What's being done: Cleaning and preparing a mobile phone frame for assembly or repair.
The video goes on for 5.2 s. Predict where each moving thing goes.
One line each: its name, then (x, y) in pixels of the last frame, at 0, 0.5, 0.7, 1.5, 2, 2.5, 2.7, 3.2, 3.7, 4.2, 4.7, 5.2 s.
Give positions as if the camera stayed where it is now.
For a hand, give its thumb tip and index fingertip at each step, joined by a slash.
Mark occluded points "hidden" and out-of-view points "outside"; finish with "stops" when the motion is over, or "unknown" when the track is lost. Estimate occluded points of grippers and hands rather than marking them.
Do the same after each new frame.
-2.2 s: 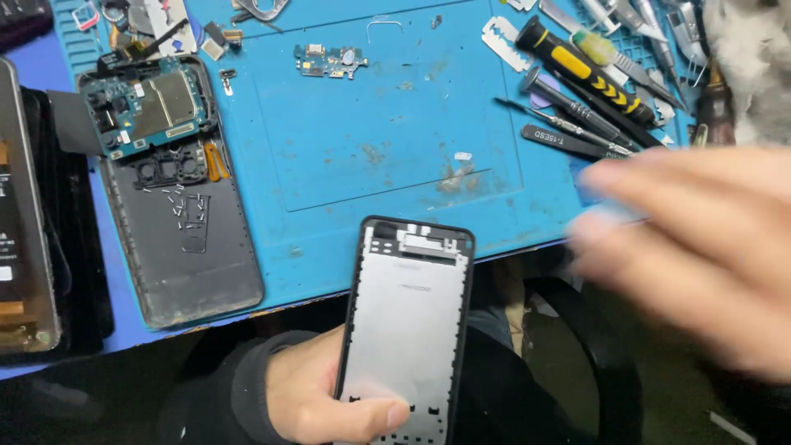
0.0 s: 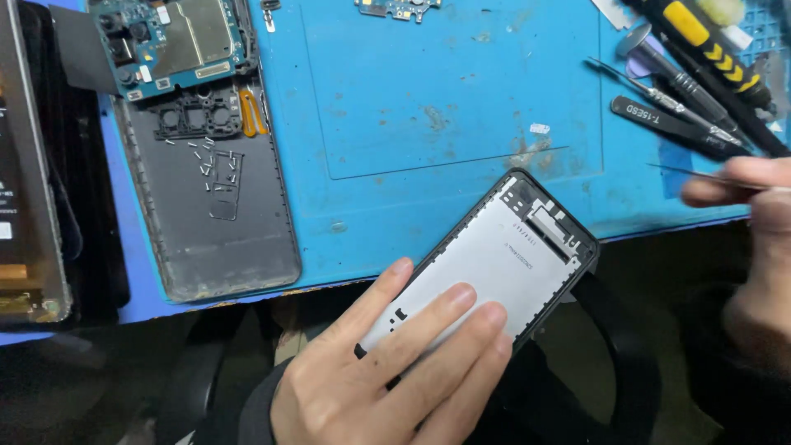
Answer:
black phone frame with silver plate: (470, 294) (466, 303) (466, 300) (462, 308) (463, 310) (462, 310) stops
silver metal scalpel: (723, 180) (570, 227) (557, 219) (555, 219) (556, 220) (546, 219) (556, 217) (546, 216) (542, 216) stops
left hand: (475, 378)/(499, 353) (469, 371)/(492, 355) (466, 372)/(490, 356) (460, 364)/(477, 364) (457, 364)/(474, 364) (453, 369)/(472, 367) (456, 367)/(472, 364) (457, 362)/(473, 360) (457, 362)/(474, 361) (454, 366)/(468, 356) stops
right hand: (741, 203)/(737, 202) (621, 263)/(589, 233) (604, 268)/(575, 229) (602, 272)/(573, 236) (605, 270)/(570, 242) (595, 264)/(562, 241) (617, 279)/(573, 234) (595, 268)/(560, 223) (592, 253)/(561, 218) (584, 242)/(577, 259) (580, 244)/(571, 253) (592, 265)/(561, 259)

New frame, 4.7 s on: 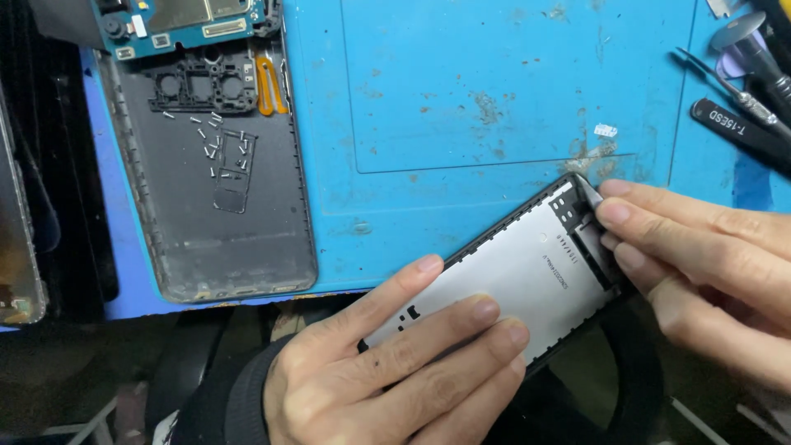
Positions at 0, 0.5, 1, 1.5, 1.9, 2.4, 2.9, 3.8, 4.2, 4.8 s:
black phone frame with silver plate: (497, 303) (499, 304) (496, 302) (495, 301) (496, 299) (492, 304) (498, 306) (476, 290) (537, 256) (539, 247)
silver metal scalpel: (595, 200) (593, 200) (582, 195) (585, 188) (606, 201) (593, 194) (596, 205) (610, 212) (683, 263) (668, 252)
left hand: (491, 372)/(512, 365) (489, 376)/(512, 368) (493, 380)/(519, 365) (501, 367)/(518, 360) (498, 366)/(514, 362) (486, 379)/(508, 367) (474, 381)/(505, 369) (568, 345)/(594, 297) (575, 336)/(624, 320) (585, 319)/(626, 301)
right hand: (641, 242)/(630, 251) (649, 266)/(614, 257) (638, 256)/(624, 250) (621, 253)/(626, 249) (643, 259)/(636, 253) (645, 251)/(627, 255) (627, 245)/(643, 268) (677, 294)/(645, 252) (731, 322)/(712, 286) (715, 291)/(713, 301)

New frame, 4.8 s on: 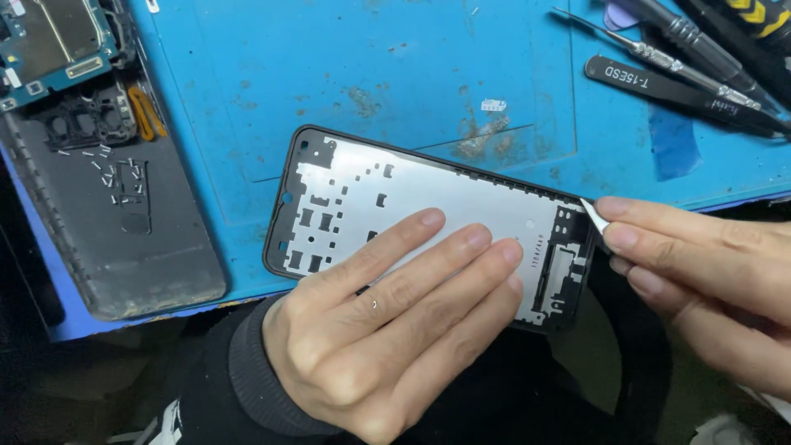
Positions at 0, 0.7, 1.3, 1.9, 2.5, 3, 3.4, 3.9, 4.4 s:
black phone frame with silver plate: (430, 231) (434, 238) (438, 236) (435, 236) (417, 244) (412, 247) stops
silver metal scalpel: (601, 222) (612, 228) (621, 226) (603, 221) (558, 209) (540, 204) (543, 206) (501, 191) (479, 182)
left hand: (480, 299)/(515, 277) (479, 309)/(510, 280) (479, 311)/(510, 282) (470, 311)/(500, 279) (457, 338)/(490, 287) (447, 336)/(485, 292) (457, 347)/(483, 297) (442, 337)/(479, 297) (416, 361)/(449, 332)
right hand: (651, 258)/(645, 268) (656, 272)/(627, 235) (661, 273)/(649, 259) (640, 275)/(623, 262) (608, 261)/(577, 217) (610, 266)/(589, 254) (599, 267)/(569, 246) (591, 261)/(541, 232) (564, 239)/(512, 214)

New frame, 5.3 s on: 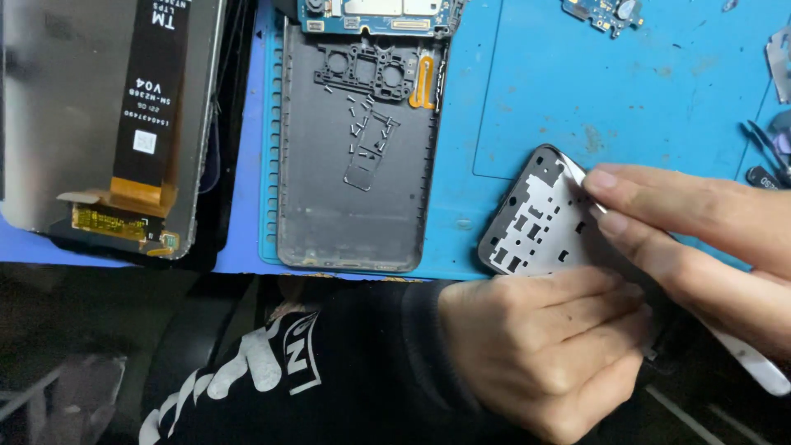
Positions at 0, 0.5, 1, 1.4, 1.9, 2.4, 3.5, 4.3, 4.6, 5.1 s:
black phone frame with silver plate: (593, 257) (586, 260) (582, 262) (589, 258) (613, 359) (559, 326) (555, 327) (555, 321) (557, 322) (562, 322)
silver metal scalpel: (591, 197) (583, 188) (572, 186) (580, 179) (651, 243) (632, 226) (622, 225) (627, 225) (617, 222) (643, 228)
left hand: (604, 378)/(617, 333) (595, 382)/(603, 339) (599, 381)/(593, 346) (619, 352)/(651, 313) (567, 423)/(605, 418) (566, 374)/(599, 326) (556, 364)/(593, 329) stops
right hand: (630, 244)/(614, 212) (628, 245)/(605, 222) (614, 237)/(593, 217) (633, 243)/(611, 210) (676, 271)/(681, 276) (679, 296)/(665, 259) (667, 284)/(655, 275) (662, 273)/(664, 281) (664, 274)/(657, 274) (670, 281)/(666, 282)

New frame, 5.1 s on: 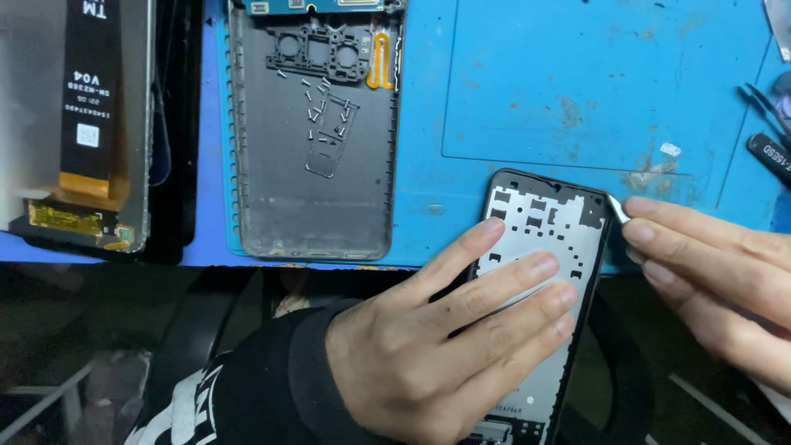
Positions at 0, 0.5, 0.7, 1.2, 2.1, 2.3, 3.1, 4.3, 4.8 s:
black phone frame with silver plate: (529, 313) (524, 319) (525, 323) (516, 328) (506, 324) (506, 324) (500, 324) (595, 322) (592, 310)
silver metal scalpel: (622, 215) (611, 214) (703, 345) (567, 205) (526, 200) (552, 204) (561, 202) (686, 254) (674, 249)
left hand: (524, 352)/(557, 316) (520, 358)/(557, 320) (522, 366)/(554, 324) (510, 371)/(541, 329) (507, 372)/(543, 323) (505, 372)/(539, 327) (502, 367)/(535, 324) (563, 398)/(612, 379) (564, 391)/(614, 369)
right hand: (650, 268)/(645, 270) (652, 286)/(643, 283) (663, 280)/(651, 265) (614, 248)/(606, 227) (605, 284)/(553, 240) (601, 275)/(562, 239) (618, 268)/(587, 236) (712, 294)/(713, 299) (700, 320)/(696, 302)

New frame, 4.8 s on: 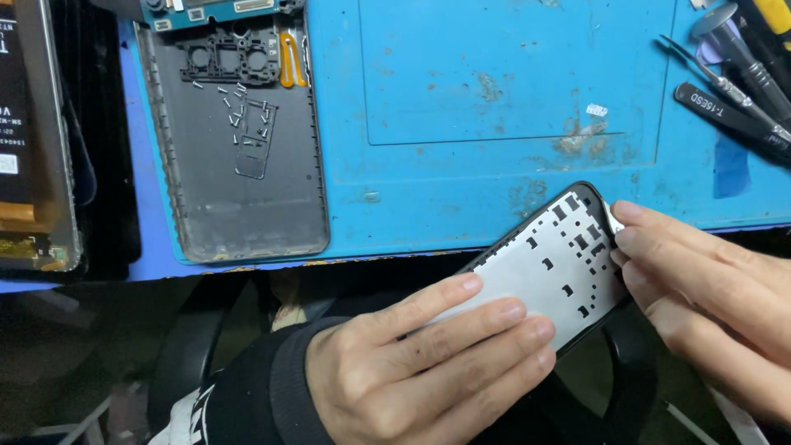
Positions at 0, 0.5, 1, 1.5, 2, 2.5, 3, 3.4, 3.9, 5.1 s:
black phone frame with silver plate: (517, 292) (515, 290) (514, 303) (517, 298) (518, 299) (502, 306) (496, 286) (499, 298) stops
silver metal scalpel: (615, 224) (616, 223) (600, 207) (621, 217) (623, 210) (620, 220) (671, 320) (627, 245) (629, 242) (628, 237)
left hand: (495, 374)/(538, 348) (492, 370)/(535, 337) (493, 388)/(542, 349) (501, 380)/(541, 346) (500, 386)/(537, 355) (458, 389)/(506, 341) (508, 336)/(548, 277) (515, 366)/(549, 305) (513, 356)/(555, 297) (511, 362)/(555, 299)
right hand: (649, 292)/(640, 275) (654, 287)/(632, 266) (655, 266)/(624, 235) (649, 273)/(631, 258) (646, 251)/(653, 264) (648, 272)/(643, 264) (665, 269)/(627, 244) (648, 309)/(654, 280) (660, 290)/(654, 284) (675, 282)/(646, 266)

